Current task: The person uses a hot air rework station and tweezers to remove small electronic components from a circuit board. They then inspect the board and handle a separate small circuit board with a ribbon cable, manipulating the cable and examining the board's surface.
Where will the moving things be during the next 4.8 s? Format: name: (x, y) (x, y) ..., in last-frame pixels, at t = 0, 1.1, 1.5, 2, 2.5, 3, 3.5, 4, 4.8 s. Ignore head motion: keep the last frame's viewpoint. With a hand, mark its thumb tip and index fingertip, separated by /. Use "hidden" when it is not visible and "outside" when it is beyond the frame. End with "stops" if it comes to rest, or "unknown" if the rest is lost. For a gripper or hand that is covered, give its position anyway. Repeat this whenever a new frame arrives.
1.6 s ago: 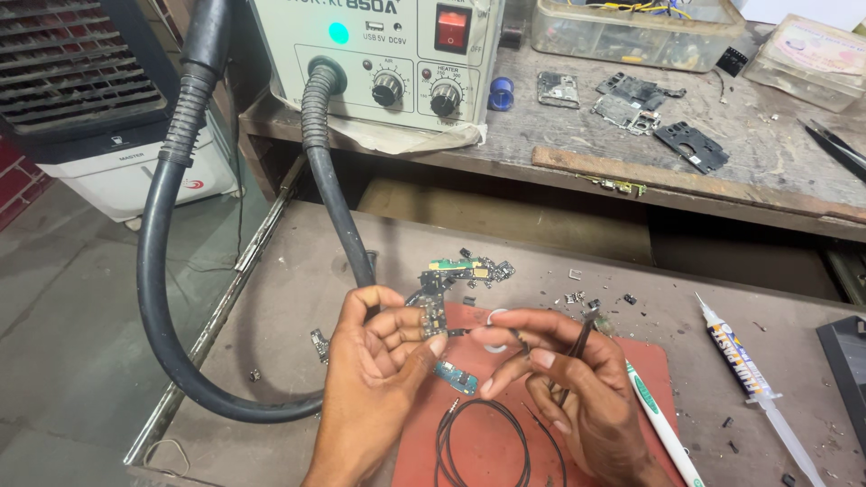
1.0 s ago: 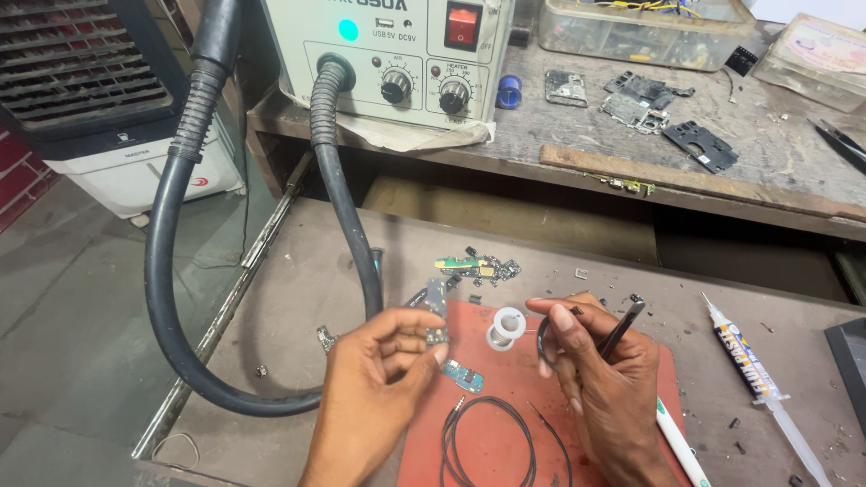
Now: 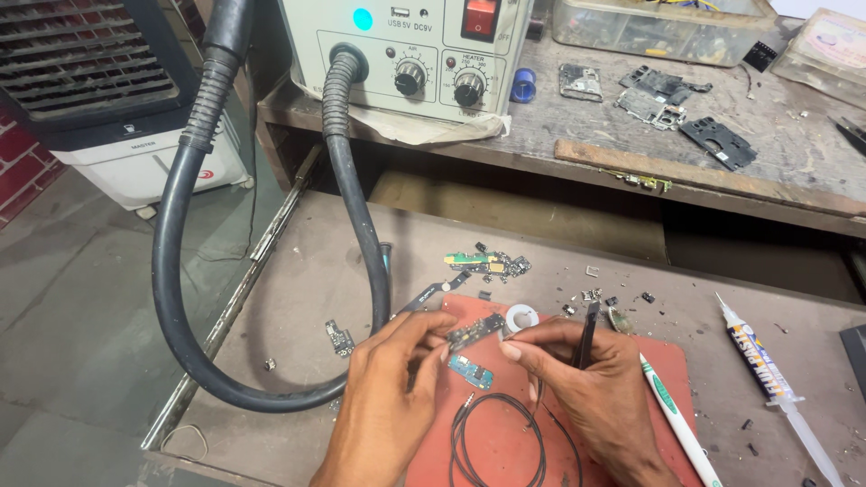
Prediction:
black metal tweezers: (585, 341) (564, 370) (549, 366) (545, 364) (545, 367) (544, 368) (544, 362) (539, 368) (552, 366)
black ribbon cable: (536, 387) (527, 418) (523, 422) (534, 439) hidden hidden hidden (503, 437) hidden
narrow black circuit board: hidden hidden hidden hidden (390, 391) (401, 381) (412, 372) (422, 360) (451, 353)
left hand: (440, 350)/(447, 319) (371, 376)/(383, 317) (359, 388)/(377, 328) (398, 447)/(401, 334) (404, 441)/(406, 344) (405, 423)/(409, 342) (400, 416)/(403, 351) (421, 387)/(417, 336) (456, 359)/(453, 308)
right hand: (517, 352)/(513, 345) (502, 373)/(493, 362) (499, 378)/(495, 364) (500, 378)/(491, 362) (504, 374)/(488, 362) (500, 376)/(487, 364) (501, 372)/(488, 364) (497, 380)/(485, 368) (498, 380)/(488, 367)

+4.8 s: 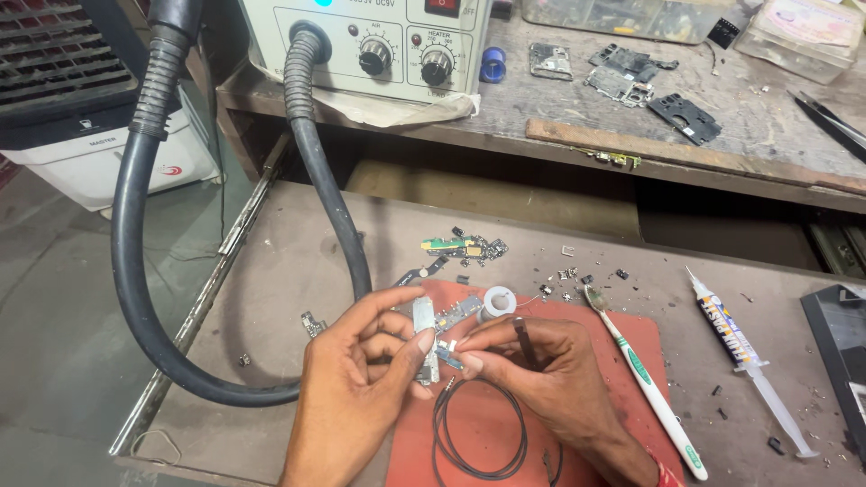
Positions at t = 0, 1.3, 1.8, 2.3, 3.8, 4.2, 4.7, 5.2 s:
black metal tweezers: (526, 346) (531, 338) (538, 329) (543, 333) stops
narrow black circuit board: (425, 338) (441, 326) (447, 328) (457, 338) (466, 342) stops
left hand: (429, 345)/(426, 294) (436, 342)/(435, 272) (443, 348)/(442, 283) (450, 359)/(450, 287) (460, 362)/(463, 293) stops
right hand: (474, 363)/(464, 351) (471, 364)/(467, 350) (488, 359)/(485, 356) (522, 365)/(521, 361) (487, 373)/(486, 350) (486, 373)/(479, 361) (485, 373)/(481, 369) (486, 373)/(477, 372)

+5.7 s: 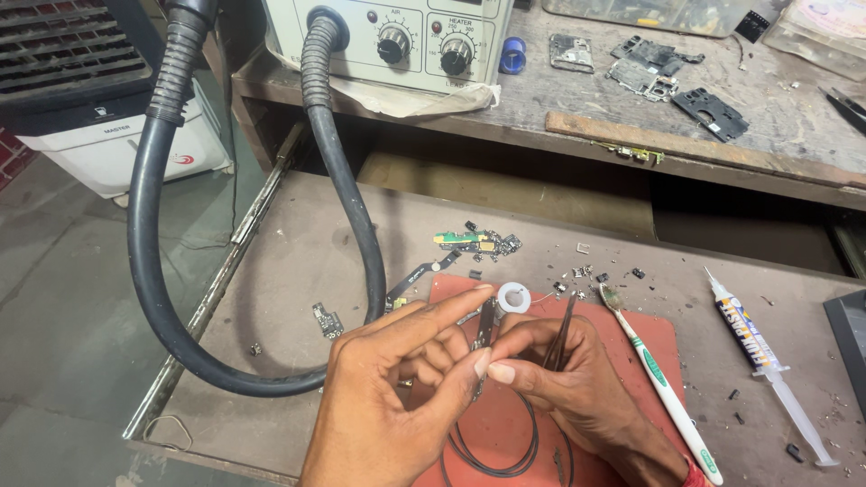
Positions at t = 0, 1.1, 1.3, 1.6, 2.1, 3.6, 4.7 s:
narrow black circuit board: (483, 345) (486, 344) (487, 344) (486, 346) (495, 340) (480, 326) (481, 319)
left hand: (475, 367)/(484, 294) (474, 364)/(485, 294) (475, 367)/(486, 295) (481, 362)/(487, 295) (487, 359)/(491, 289) (479, 362)/(476, 283) (483, 357)/(463, 281)
right hand: (499, 370)/(491, 370) (498, 368)/(495, 371) (499, 369)/(498, 371) (501, 370)/(499, 371) (512, 358)/(510, 362) (501, 354)/(493, 348) (504, 348)/(501, 343)

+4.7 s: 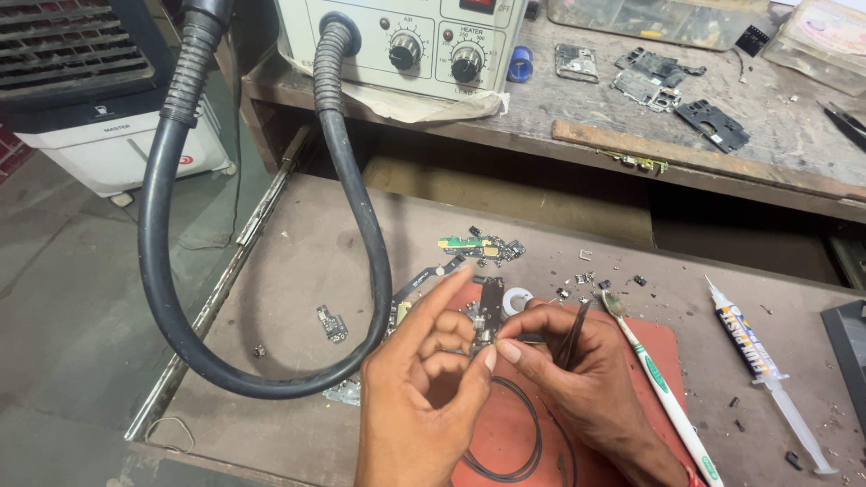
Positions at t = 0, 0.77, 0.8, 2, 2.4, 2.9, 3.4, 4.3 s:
black metal tweezers: (572, 338) (568, 341) (567, 342) (568, 345) (570, 342) (570, 343) (570, 335) (644, 327)
narrow black circuit board: (487, 321) (483, 331) (483, 332) (480, 333) (483, 332) (489, 334) (496, 325) (512, 309)
left hand: (489, 357)/(471, 282) (493, 370)/(489, 333) (491, 370)/(488, 334) (470, 382)/(485, 327) (469, 380)/(489, 329) (486, 386)/(491, 323) (507, 381)/(498, 312) (512, 361)/(514, 314)
right hand: (508, 350)/(505, 344) (503, 355)/(505, 343) (504, 356)/(504, 343) (506, 353)/(496, 341) (507, 354)/(496, 341) (507, 353)/(496, 340) (512, 347)/(499, 334) (590, 335)/(585, 329)

